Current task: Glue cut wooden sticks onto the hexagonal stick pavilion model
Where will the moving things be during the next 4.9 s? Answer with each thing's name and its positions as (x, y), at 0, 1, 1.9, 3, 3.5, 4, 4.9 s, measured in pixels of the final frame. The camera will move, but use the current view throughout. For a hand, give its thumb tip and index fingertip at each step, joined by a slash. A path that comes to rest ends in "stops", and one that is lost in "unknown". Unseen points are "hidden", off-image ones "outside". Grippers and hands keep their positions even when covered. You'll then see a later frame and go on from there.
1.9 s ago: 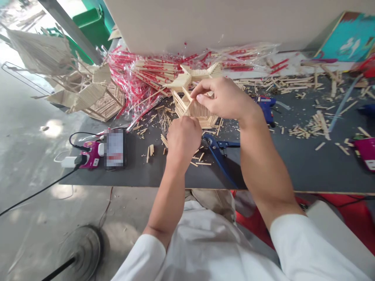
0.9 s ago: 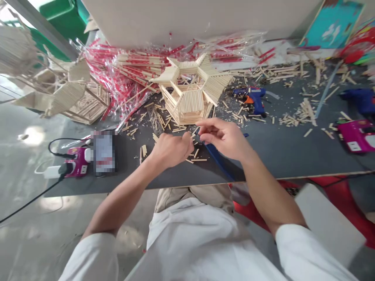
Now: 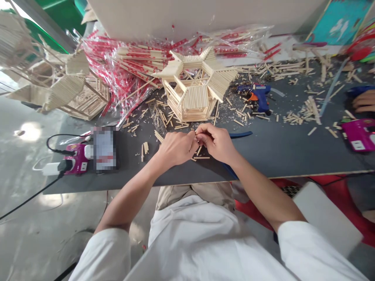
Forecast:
short wooden stick: (196, 136) (199, 134) (193, 129) (197, 129) (198, 131) stops
blue cutting pliers: (231, 146) (231, 146) (231, 146) (227, 141) (214, 142) stops
left hand: (195, 139)/(190, 142) (193, 137)/(192, 137) (185, 134)/(187, 135) (190, 135)/(193, 139) (194, 136)/(197, 138) (194, 138)/(196, 140) (191, 143)/(197, 142)
right hand: (198, 134)/(198, 138) (203, 132)/(205, 132) (236, 223)/(228, 205) (235, 148)/(232, 154) (223, 151)/(214, 152) (221, 154)/(211, 148) (224, 157)/(214, 148)

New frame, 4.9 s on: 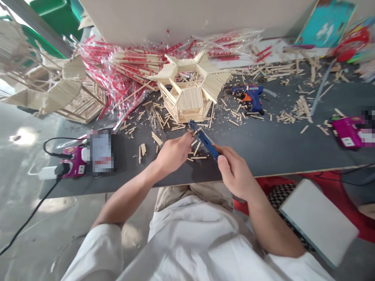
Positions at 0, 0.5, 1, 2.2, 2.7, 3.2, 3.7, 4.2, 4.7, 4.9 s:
short wooden stick: (195, 133) (194, 133) (190, 132) hidden hidden hidden hidden hidden (178, 125) (178, 126)
blue cutting pliers: (207, 142) (206, 142) (204, 141) (256, 143) (262, 142) stops
blue glue gun with orange trigger: (253, 94) (253, 94) (253, 94) (253, 94) (253, 94) (253, 94) (253, 93) (256, 85) (257, 69) (241, 50)
left hand: (187, 143)/(193, 142) (189, 142)/(192, 142) (187, 138)/(190, 139) (184, 135)/(188, 129) (201, 130)/(202, 130) (202, 126)/(203, 128) (196, 127)/(201, 125) (184, 137)/(186, 140) (174, 128)/(177, 127) (173, 127)/(176, 126)
right hand: (219, 155)/(210, 148) (211, 154)/(217, 163) (208, 151)/(214, 160) (251, 153)/(272, 150) (257, 153)/(273, 142) (245, 114)/(261, 107) (250, 106)/(258, 100) (255, 103)/(259, 93) (249, 90)/(255, 71) (222, 85)/(239, 53)

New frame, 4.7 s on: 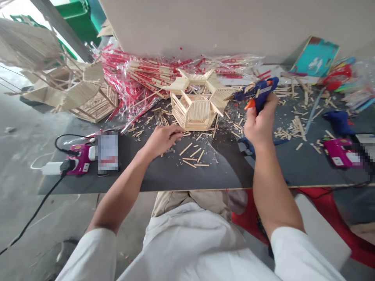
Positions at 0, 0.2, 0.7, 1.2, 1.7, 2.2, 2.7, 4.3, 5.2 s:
short wooden stick: (185, 133) (185, 134) (186, 134) (188, 136) (189, 137) (191, 139) (191, 140) (188, 133) (186, 132)
blue glue gun with orange trigger: (260, 91) (248, 75) (226, 92) (223, 93) (223, 93) (223, 93) (223, 93) (223, 92) (246, 110)
left hand: (181, 135)/(184, 134) (181, 134)/(182, 133) (185, 136)/(184, 133) (188, 139)/(187, 136) (188, 141)/(188, 138) (190, 142)/(191, 140) (190, 143)/(191, 140) (187, 138)/(188, 134) (183, 134)/(186, 133)
right hand: (252, 107)/(257, 92) (229, 101)/(245, 76) (220, 106)/(226, 92) (218, 107)/(223, 94) (218, 107)/(223, 94) (218, 107)/(222, 95) (218, 107)/(223, 95) (217, 106)/(224, 94) (238, 114)/(249, 110)

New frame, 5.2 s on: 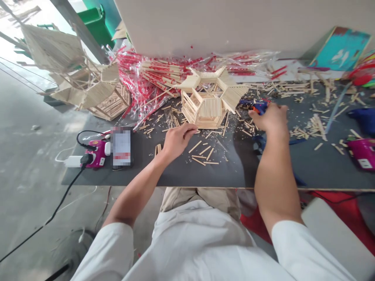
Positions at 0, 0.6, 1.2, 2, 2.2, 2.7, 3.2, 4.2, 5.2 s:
left hand: (193, 131)/(196, 130) (194, 129)/(194, 127) (187, 130)/(192, 131) (191, 133)/(194, 135) (192, 133)/(195, 135) (191, 130)/(192, 130) (186, 131)/(191, 138) (186, 132)/(191, 140) (184, 134)/(191, 141)
right hand: (250, 112)/(263, 108) (227, 124)/(227, 133) (195, 131)/(198, 133) (197, 133)/(200, 136) (197, 132)/(200, 135) (197, 131)/(200, 133) (196, 134)/(198, 134) (197, 131)/(197, 135) (195, 131)/(196, 136)

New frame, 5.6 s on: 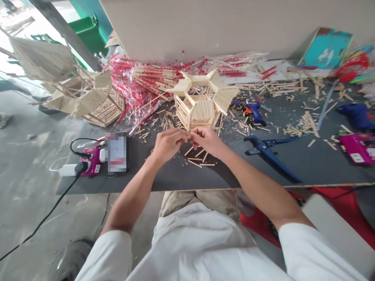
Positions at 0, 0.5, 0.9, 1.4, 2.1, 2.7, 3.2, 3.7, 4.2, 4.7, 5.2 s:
short wooden stick: (190, 135) (190, 131) (189, 133) (190, 133) (195, 139) (192, 135) (192, 135) (192, 112) (190, 115) stops
left hand: (179, 138)/(187, 144) (185, 136)/(189, 139) (186, 136)/(188, 138) (186, 136)/(188, 131) (188, 145)/(194, 138) (187, 140)/(188, 134) (189, 143)/(191, 139) (187, 135)/(190, 132) (184, 130)/(184, 117) (186, 131)/(185, 119) (186, 132)/(186, 122)
right hand: (188, 133)/(191, 139) (191, 137)/(196, 135) (189, 138)/(197, 136) (188, 138)/(198, 136) (191, 146)/(199, 142) (190, 141)/(194, 136) (193, 142)/(196, 136) (197, 119)/(198, 116) (195, 119)/(194, 117) (199, 117)/(198, 115) (201, 118)/(198, 118)

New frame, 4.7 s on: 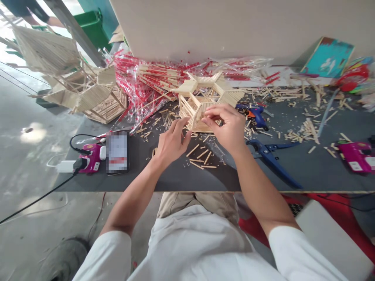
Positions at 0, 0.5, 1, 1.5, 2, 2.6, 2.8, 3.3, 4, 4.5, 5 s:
left hand: (190, 132)/(190, 119) (190, 133)/(191, 122) (192, 135)/(194, 125) (192, 136)/(194, 126) (191, 135)/(193, 125) (190, 135)/(191, 122) (190, 134)/(191, 120) (192, 135)/(193, 122) stops
right hand: (204, 119)/(204, 117) (206, 119)/(203, 120) (207, 118)/(211, 119) (207, 120)/(209, 118) (202, 119)/(201, 116) (198, 122)/(196, 116) (199, 122)/(197, 115) (200, 121)/(195, 120) (199, 121)/(195, 120) (198, 124)/(192, 121) (198, 125)/(196, 120)

